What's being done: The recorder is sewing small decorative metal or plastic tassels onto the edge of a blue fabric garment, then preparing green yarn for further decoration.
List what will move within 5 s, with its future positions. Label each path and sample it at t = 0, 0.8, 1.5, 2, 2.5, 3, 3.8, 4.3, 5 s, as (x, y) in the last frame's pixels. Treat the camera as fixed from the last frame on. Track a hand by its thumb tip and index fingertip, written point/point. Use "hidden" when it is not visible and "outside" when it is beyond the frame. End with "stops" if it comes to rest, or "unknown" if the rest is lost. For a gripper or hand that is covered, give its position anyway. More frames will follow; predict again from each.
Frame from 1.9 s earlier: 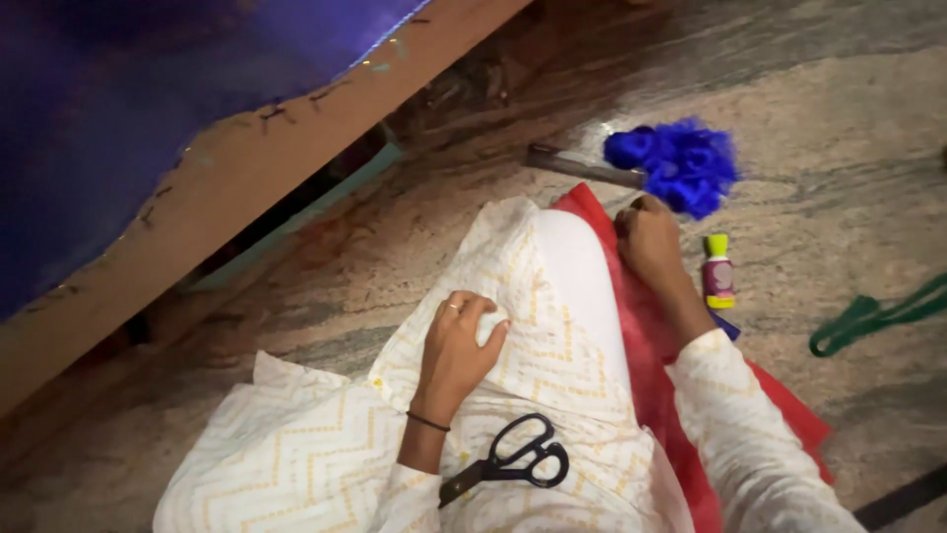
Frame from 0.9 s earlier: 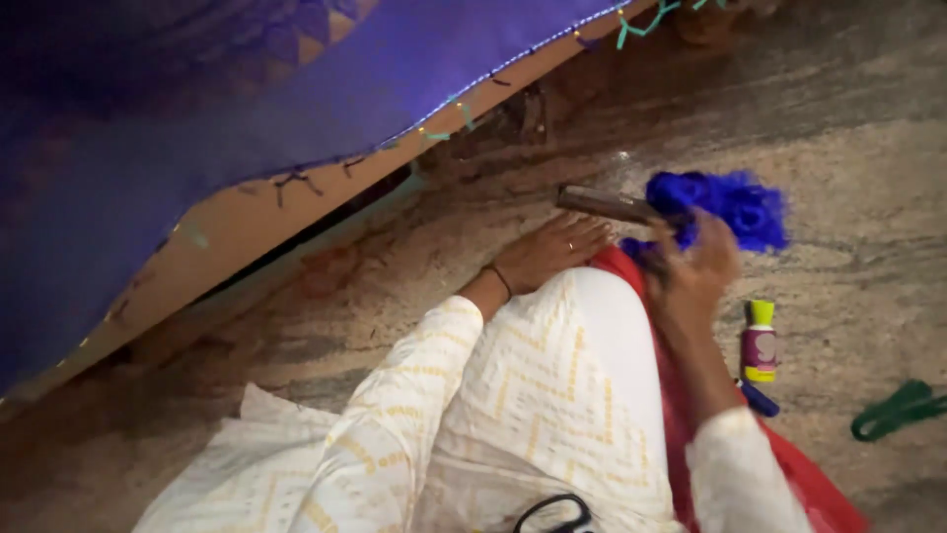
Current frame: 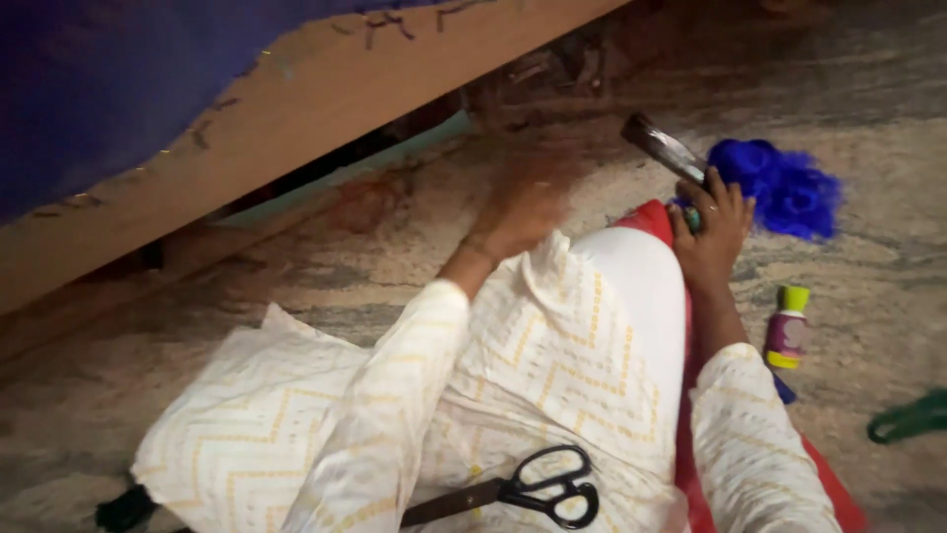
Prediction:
left hand: (560, 202)/(563, 188) (636, 219)/(659, 193) (516, 165)/(498, 125) (401, 210)/(374, 178) (411, 244)/(350, 251) (305, 224)/(258, 248) (436, 259)/(443, 218) (414, 273)/(423, 261) (413, 223)/(411, 210)
right hand: (670, 208)/(683, 185) (672, 203)/(686, 182) (668, 203)/(680, 187) (668, 206)/(679, 187) (675, 207)/(684, 187) (674, 204)/(684, 186) (678, 205)/(687, 193) (677, 208)/(686, 194) (691, 207)/(700, 198)

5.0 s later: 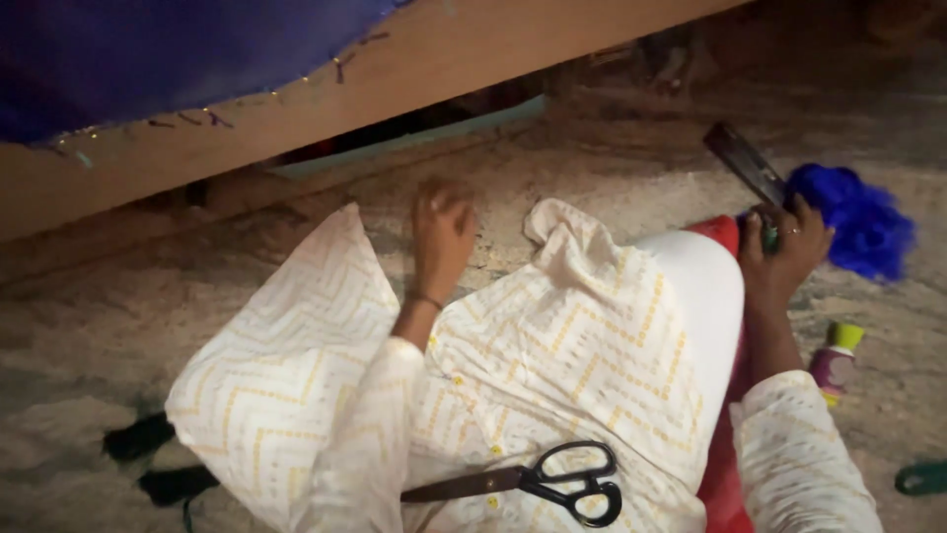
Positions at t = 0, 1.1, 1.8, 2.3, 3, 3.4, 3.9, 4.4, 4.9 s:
teal thread spool: (769, 237) (611, 360) (572, 378) (559, 383) (580, 357) (502, 263) (483, 234) (511, 284) (502, 382)
left hand: (468, 211)/(467, 198) (629, 390)/(634, 390) (601, 442)/(602, 434) (470, 364)/(484, 362) (438, 303)/(449, 306) (434, 298)/(442, 300) (393, 316)/(392, 315) (486, 289)/(489, 258) (443, 352)/(500, 278)
right hand: (755, 224)/(766, 215) (706, 308)/(696, 312) (598, 392)/(580, 321) (558, 416)/(531, 349) (584, 402)/(576, 364) (594, 346)/(598, 337) (488, 238)/(499, 227) (524, 280)/(512, 239) (521, 377)/(493, 330)

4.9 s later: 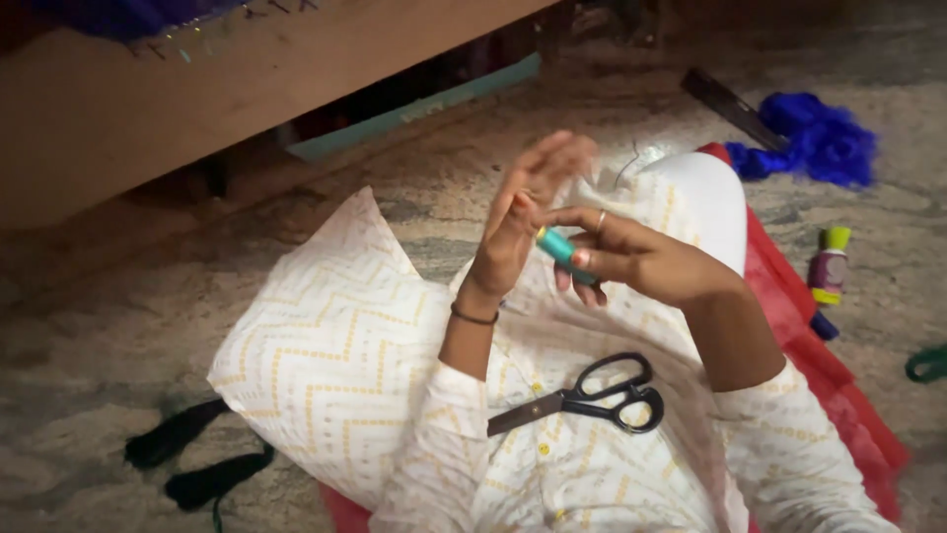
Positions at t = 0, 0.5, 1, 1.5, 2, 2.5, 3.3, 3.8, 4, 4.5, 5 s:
teal thread spool: (565, 255) (656, 226) (600, 261) (897, 337) (793, 327) (795, 302) hidden hidden hidden outside outside
dark blue thread spool: (824, 327) (824, 327) (824, 327) (824, 327) (748, 316) (740, 307) hidden hidden hidden outside outside
glue bottle with yellow cap: (829, 265) (829, 265) (829, 265) (829, 265) (829, 265) (829, 265) (829, 265) (829, 265) (829, 265) (829, 265) (827, 301)
left hand: (524, 202)/(561, 149) (595, 258)/(602, 271) (559, 237)/(557, 253) (453, 189)/(419, 138) (674, 298)/(673, 222) (655, 314)/(658, 319) (466, 243)/(469, 258) (678, 258)/(670, 237) (663, 252)/(657, 250) (671, 238)/(668, 225) (555, 210)/(553, 210)
right hand: (580, 254)/(545, 222) (675, 226)/(638, 205) (647, 260)/(621, 257) (844, 336)/(863, 332) (759, 336)/(748, 314) (772, 313)/(708, 273) (941, 395)/outside unknown

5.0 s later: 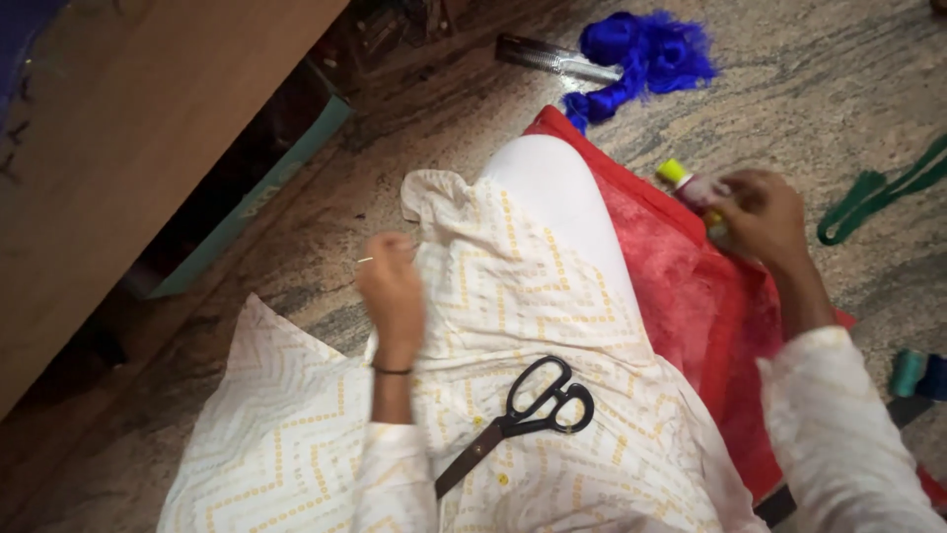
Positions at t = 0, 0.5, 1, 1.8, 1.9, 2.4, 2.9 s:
thin green yarn bundle: (879, 195) (880, 193) (767, 281) outside outside outside outside
left hand: (398, 243)/(399, 241) (309, 325)/(311, 322) (614, 314)/(576, 237) (338, 520)/(356, 517) outside outside outside
right hand: (731, 191)/(742, 174) (819, 247)/(824, 242) (755, 226)/(772, 224) (403, 460)/(395, 455) (405, 456)/(405, 456) (325, 511)/(326, 506) (363, 511)/(368, 504)

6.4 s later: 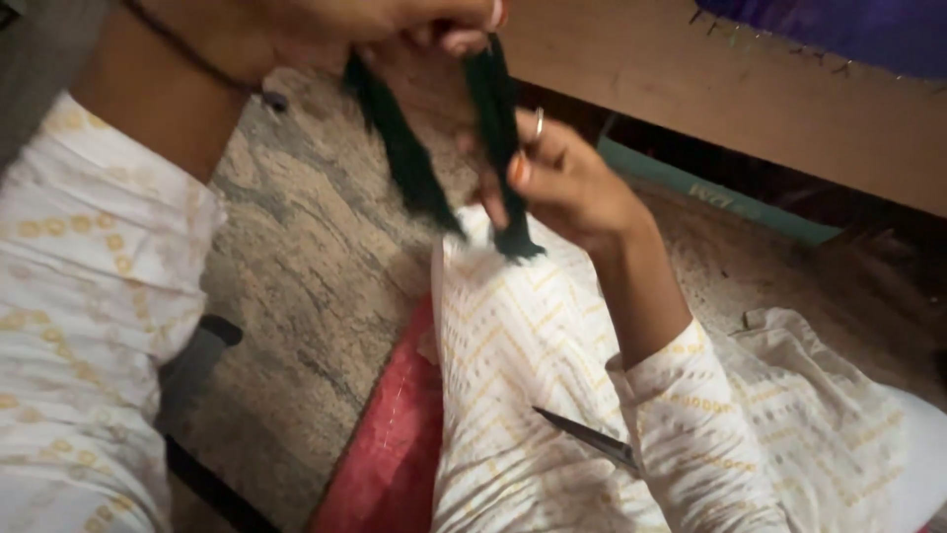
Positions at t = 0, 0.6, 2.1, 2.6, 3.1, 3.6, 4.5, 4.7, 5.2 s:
thick green yarn bundle: (466, 111) (508, 167) (651, 260) (605, 292) (594, 286) (723, 289) (647, 281) (653, 275) (644, 307)
left hand: (498, 19)/(444, 54) (431, 107)/(418, 131) (676, 228)/(696, 264) (671, 282)/(676, 311) (683, 244)/(662, 273) (654, 247)/(627, 290) (657, 251)/(683, 285) (656, 242)/(694, 274) (640, 304)/(649, 310)
right hand: (527, 173)/(471, 136) (650, 238)/(654, 263) (699, 278)/(709, 281) (668, 319)/(655, 317) (671, 289)/(678, 278) (907, 315)/(888, 307) (696, 295)/(698, 267) (698, 290)/(717, 285) (655, 313)/(657, 284)

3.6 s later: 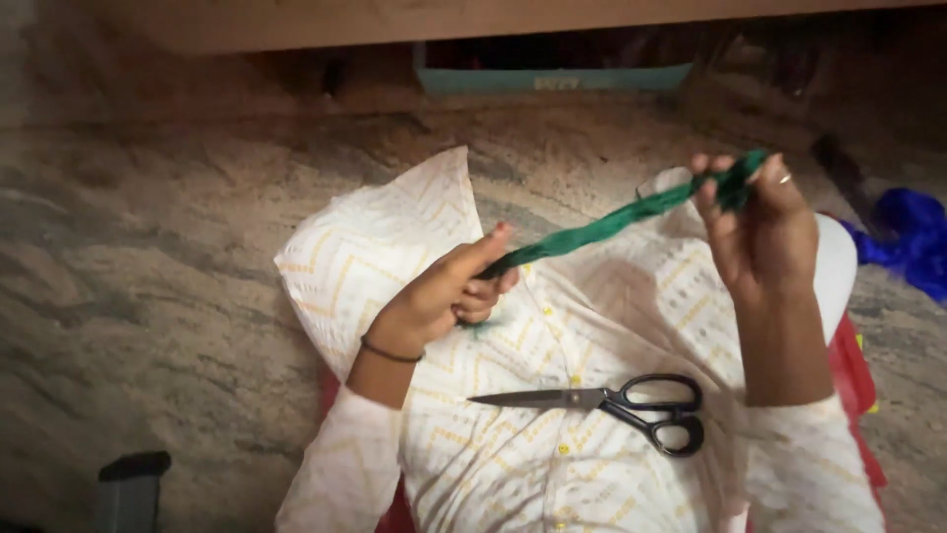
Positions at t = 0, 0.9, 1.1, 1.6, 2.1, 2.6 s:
thick green yarn bundle: (592, 232) (517, 266) (518, 259) (535, 278) (550, 249) (566, 244)
left hand: (502, 233)/(500, 291) (510, 230)/(551, 254) (503, 222)/(555, 237) (532, 272)/(545, 271) (475, 233)/(482, 216) (547, 245)/(552, 271)
right hand: (771, 161)/(750, 162) (568, 255)/(559, 218) (568, 248)/(582, 235) (546, 283)/(531, 256) (645, 232)/(618, 230) (622, 261)/(609, 282)

